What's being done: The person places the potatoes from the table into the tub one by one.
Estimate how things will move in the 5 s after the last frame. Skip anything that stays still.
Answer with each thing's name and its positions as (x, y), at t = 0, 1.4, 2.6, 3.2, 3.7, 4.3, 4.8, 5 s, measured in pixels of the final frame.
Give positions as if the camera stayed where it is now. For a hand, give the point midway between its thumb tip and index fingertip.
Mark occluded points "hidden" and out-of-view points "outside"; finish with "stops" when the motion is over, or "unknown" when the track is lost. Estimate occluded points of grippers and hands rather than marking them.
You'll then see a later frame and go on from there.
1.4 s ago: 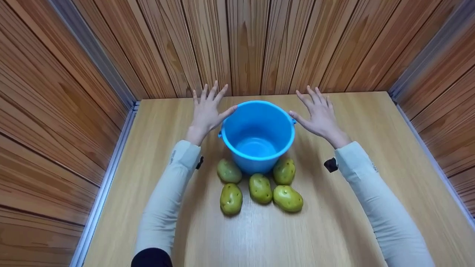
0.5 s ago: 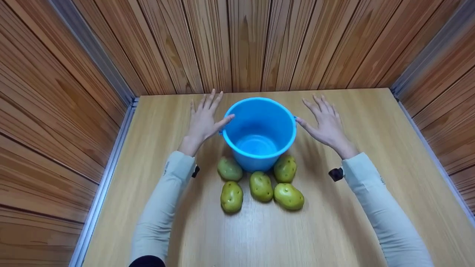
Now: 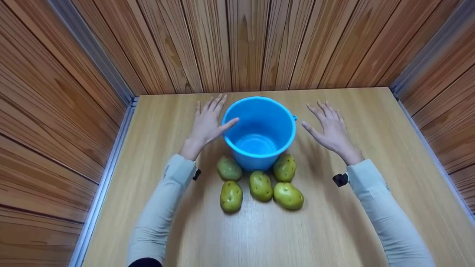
right hand: (309, 116) (307, 138) (296, 151) (290, 157) (286, 161) stops

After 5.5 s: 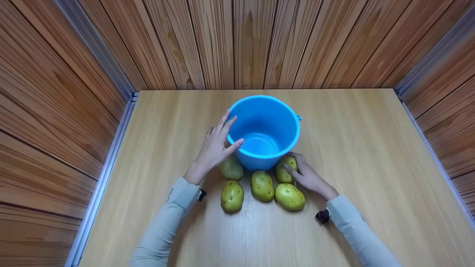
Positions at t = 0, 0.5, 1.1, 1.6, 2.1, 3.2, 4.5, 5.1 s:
yellow-green potato: (286, 170) (288, 169) (290, 168) (292, 166) (294, 164) (301, 158) (309, 146) (312, 141)
right hand: (290, 160) (292, 159) (295, 156) (299, 153) (302, 150) (311, 144) (320, 132) (323, 126)

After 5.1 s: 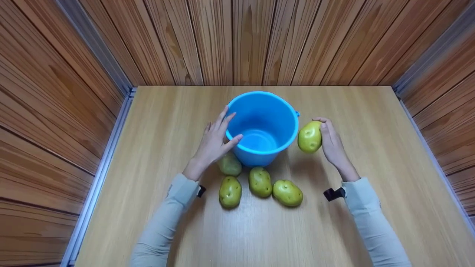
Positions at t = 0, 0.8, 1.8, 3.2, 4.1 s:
yellow-green potato: (310, 137) (311, 130) (292, 120) (251, 142) (251, 142)
right hand: (321, 123) (322, 114) (302, 103) (283, 102) (283, 105)

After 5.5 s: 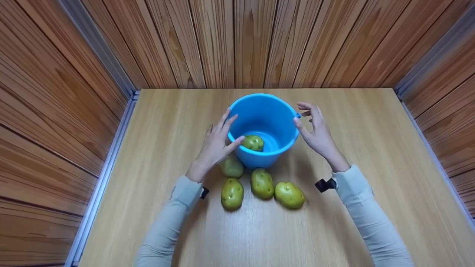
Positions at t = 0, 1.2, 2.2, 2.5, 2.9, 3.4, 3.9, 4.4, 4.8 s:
right hand: (299, 112) (311, 127) (312, 141) (310, 144) (306, 150) (305, 155) (304, 159) (301, 164) (298, 169)

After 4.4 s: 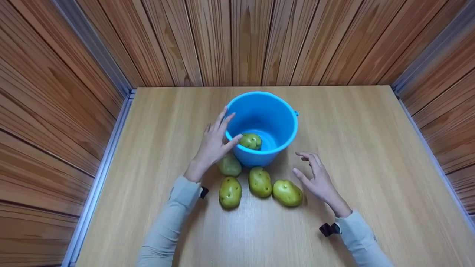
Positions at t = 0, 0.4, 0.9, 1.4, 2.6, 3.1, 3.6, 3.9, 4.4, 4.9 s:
yellow-green potato: (287, 193) (287, 193) (287, 193) (287, 193) (287, 192) (287, 193) (287, 192) (288, 191) (289, 187) (292, 177)
right hand: (299, 162) (296, 168) (292, 175) (289, 180) (282, 190) (282, 190) (283, 190) (284, 187) (285, 184) (289, 173)

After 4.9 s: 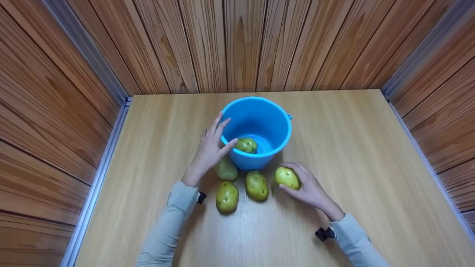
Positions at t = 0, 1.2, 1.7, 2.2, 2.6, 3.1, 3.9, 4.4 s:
yellow-green potato: (288, 179) (292, 164) (295, 162) (298, 158) (299, 153) (299, 149) (293, 139) (291, 135)
right hand: (284, 176) (288, 162) (291, 160) (294, 156) (295, 151) (295, 146) (289, 137) (286, 133)

